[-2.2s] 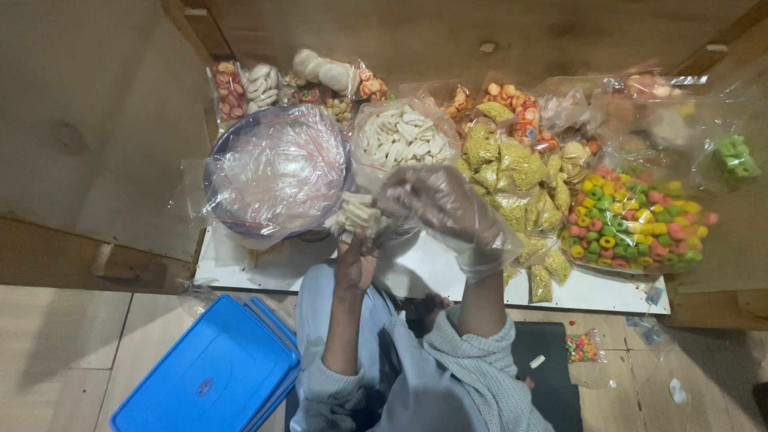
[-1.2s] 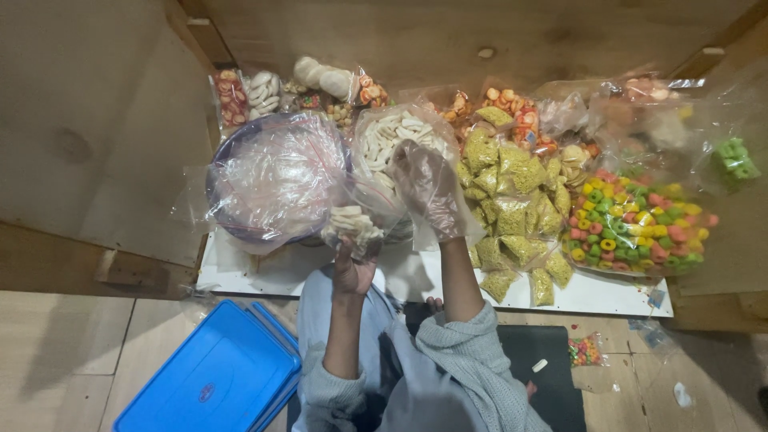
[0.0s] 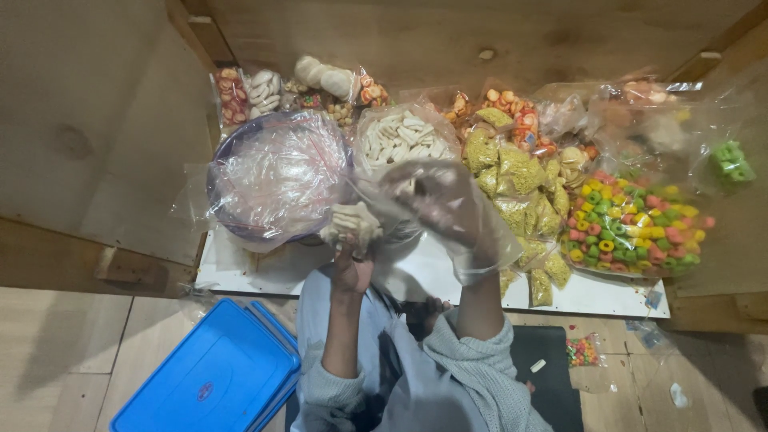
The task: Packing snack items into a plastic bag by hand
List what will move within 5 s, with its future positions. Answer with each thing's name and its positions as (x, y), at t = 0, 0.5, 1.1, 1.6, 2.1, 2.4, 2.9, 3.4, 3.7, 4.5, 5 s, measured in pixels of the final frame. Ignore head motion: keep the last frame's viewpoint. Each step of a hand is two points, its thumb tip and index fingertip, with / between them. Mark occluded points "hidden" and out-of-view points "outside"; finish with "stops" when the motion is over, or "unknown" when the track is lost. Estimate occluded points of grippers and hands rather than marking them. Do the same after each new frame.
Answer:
left hand: (353, 231)/(355, 211) (346, 233)/(350, 211) (350, 236)/(353, 211) (355, 235)/(354, 210) (363, 238)/(354, 213) (362, 235)/(356, 213) (365, 229)/(358, 219) (346, 226)/(359, 213) (315, 230)/(352, 207) (334, 224)/(355, 208) (343, 223)/(360, 202)
right hand: (400, 169)/(402, 161) (419, 160)/(415, 153) (418, 152)/(417, 142) (414, 149)/(416, 136) (412, 200)/(408, 185) (442, 207)/(420, 191) (418, 190)/(408, 167) (416, 166)/(436, 152) (406, 167)/(426, 149) (409, 170)/(411, 160) (396, 211)/(403, 174)

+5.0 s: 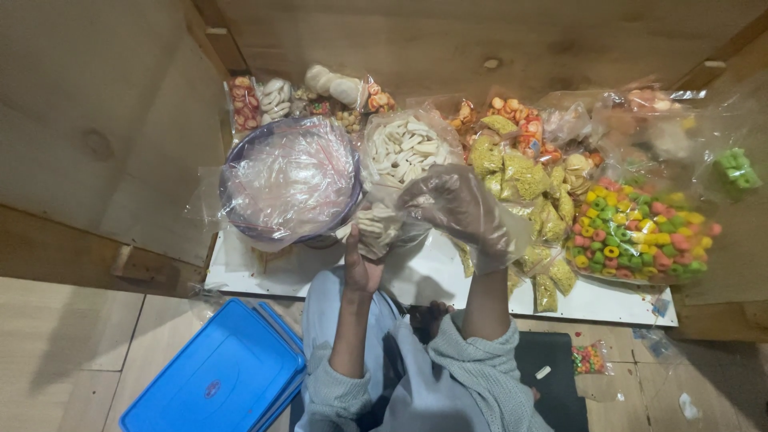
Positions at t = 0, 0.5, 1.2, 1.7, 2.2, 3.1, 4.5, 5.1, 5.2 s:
small clear bag of white snack sticks: (373, 229) (365, 226) (361, 218) (362, 217) (363, 218) (367, 218) (409, 199) (390, 187) (384, 184)
left hand: (350, 225)/(366, 205) (347, 229)/(363, 204) (349, 222)/(357, 206) (347, 221)/(358, 207) (346, 219)/(361, 220) (365, 228)/(362, 209) (390, 178)/(385, 174) (417, 193)/(354, 130) (400, 178)/(344, 133)
right hand: (402, 211)/(409, 175) (397, 197)/(405, 178) (421, 164)/(427, 159) (429, 169)/(432, 156) (422, 165)/(415, 147) (408, 200)/(426, 154) (429, 159)/(432, 157) (409, 165)/(406, 156) (415, 158)/(411, 151)

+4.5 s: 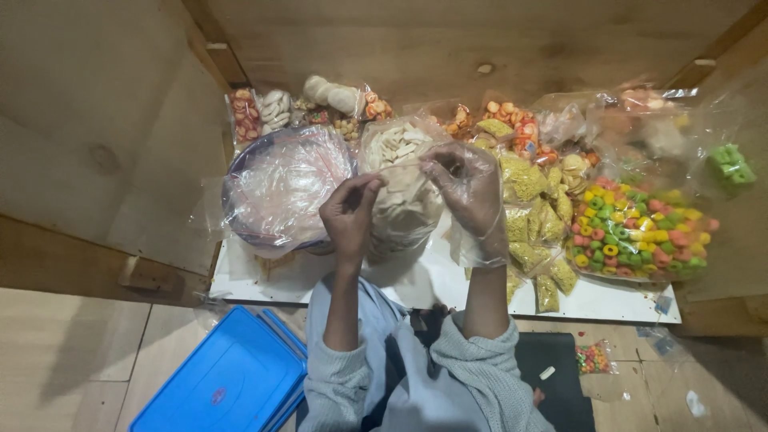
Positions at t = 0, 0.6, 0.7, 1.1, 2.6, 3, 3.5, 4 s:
small clear bag of white snack sticks: (402, 202) (383, 190) (377, 187) (363, 182) (384, 194) (383, 191) (355, 190) (354, 193)
left hand: (383, 182)/(378, 178) (409, 196)/(347, 137) (393, 182)/(337, 139) (381, 176)/(332, 137) (400, 197)/(365, 149) (403, 187)/(357, 139) (358, 176)/(339, 158) (363, 182)/(333, 156)
right hand: (419, 163)/(422, 160) (401, 169)/(397, 160) (406, 162)/(402, 155) (412, 166)/(412, 160) (392, 178)/(396, 172) (402, 166)/(411, 151) (400, 164)/(405, 159) (385, 191)/(403, 166)

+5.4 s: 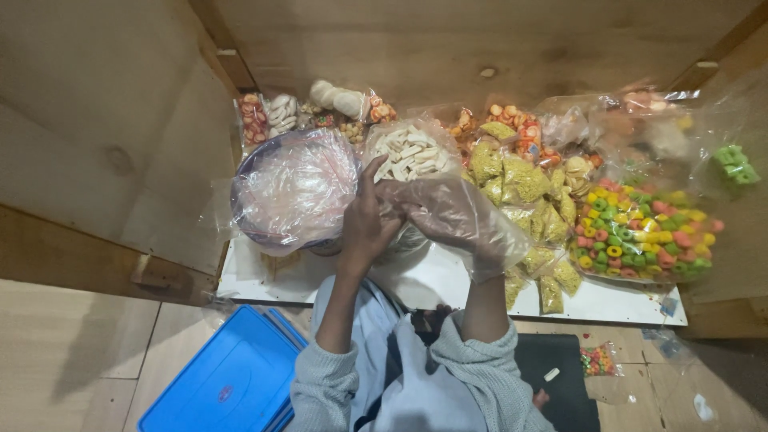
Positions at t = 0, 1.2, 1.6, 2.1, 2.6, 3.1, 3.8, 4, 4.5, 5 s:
small clear bag of white snack sticks: (391, 209) (408, 207) (410, 206) (406, 211) (406, 207) (403, 214) (405, 216) (402, 211) (415, 209) (412, 218)
left hand: (412, 214)/(383, 159) (398, 184)/(393, 181) (391, 179)/(387, 179) (398, 182)/(395, 181) (388, 179)/(386, 179) (396, 182)/(392, 182) (390, 185)/(388, 190) (371, 180)/(371, 185) (405, 186)/(399, 185) (410, 192)/(403, 187)
right hand: (418, 187)/(419, 174) (416, 180)/(418, 173) (421, 176)/(425, 173) (411, 179)/(417, 174) (414, 178)/(420, 172) (404, 190)/(418, 171) (407, 200)/(428, 178) (423, 191)/(439, 174) (429, 185)/(450, 164) (424, 186)/(434, 179)

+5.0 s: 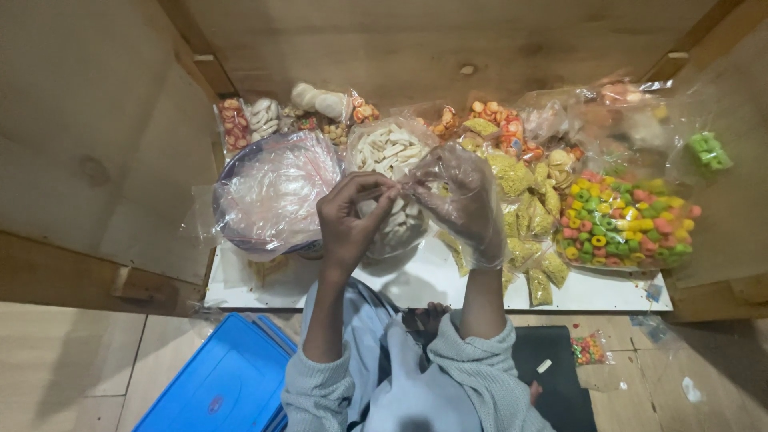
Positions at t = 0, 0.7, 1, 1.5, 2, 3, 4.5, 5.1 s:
empty clear plastic bag: hidden hidden hidden hidden hidden hidden (348, 126) (397, 159)
left hand: (395, 188)/(387, 183) (398, 175)/(394, 175) (390, 184)/(387, 185) (381, 194)/(372, 189) (321, 200)/(315, 182) (298, 194)/(307, 176) (360, 191)/(303, 150) (418, 203)/(413, 192)
right hand: (409, 181)/(418, 173) (408, 173)/(419, 169) (419, 174)/(430, 166) (442, 163)/(448, 158) (532, 142)/(557, 132) (535, 149)/(546, 141) (412, 177)/(407, 161) (413, 199)/(421, 189)

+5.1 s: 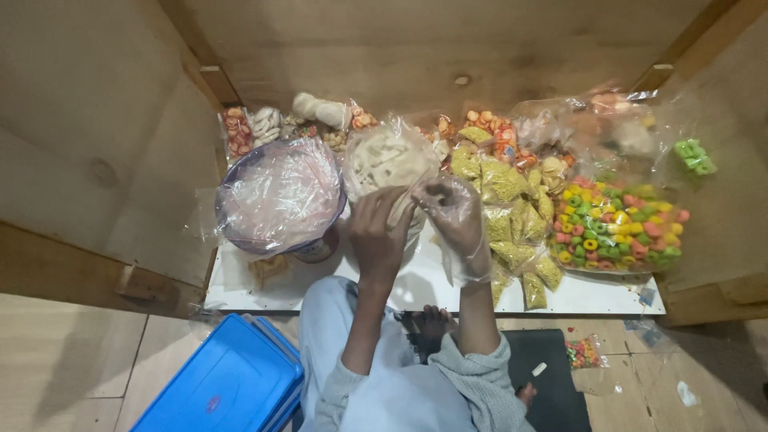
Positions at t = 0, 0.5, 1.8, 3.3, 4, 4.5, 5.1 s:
empty clear plastic bag: (390, 162) (402, 174) (396, 150) (395, 164) (382, 178) (378, 179) (381, 169)
left hand: (411, 205)/(405, 194) (406, 209)/(411, 196) (379, 114)/(384, 124) (396, 196)/(360, 129) (359, 151)/(358, 150) (346, 152)/(357, 148) (341, 151)/(354, 139)
right hand: (405, 200)/(413, 190) (416, 206)/(420, 201) (413, 179)/(417, 155) (419, 206)/(434, 171) (399, 210)/(399, 194) (400, 210)/(403, 190) (388, 214)/(408, 164)

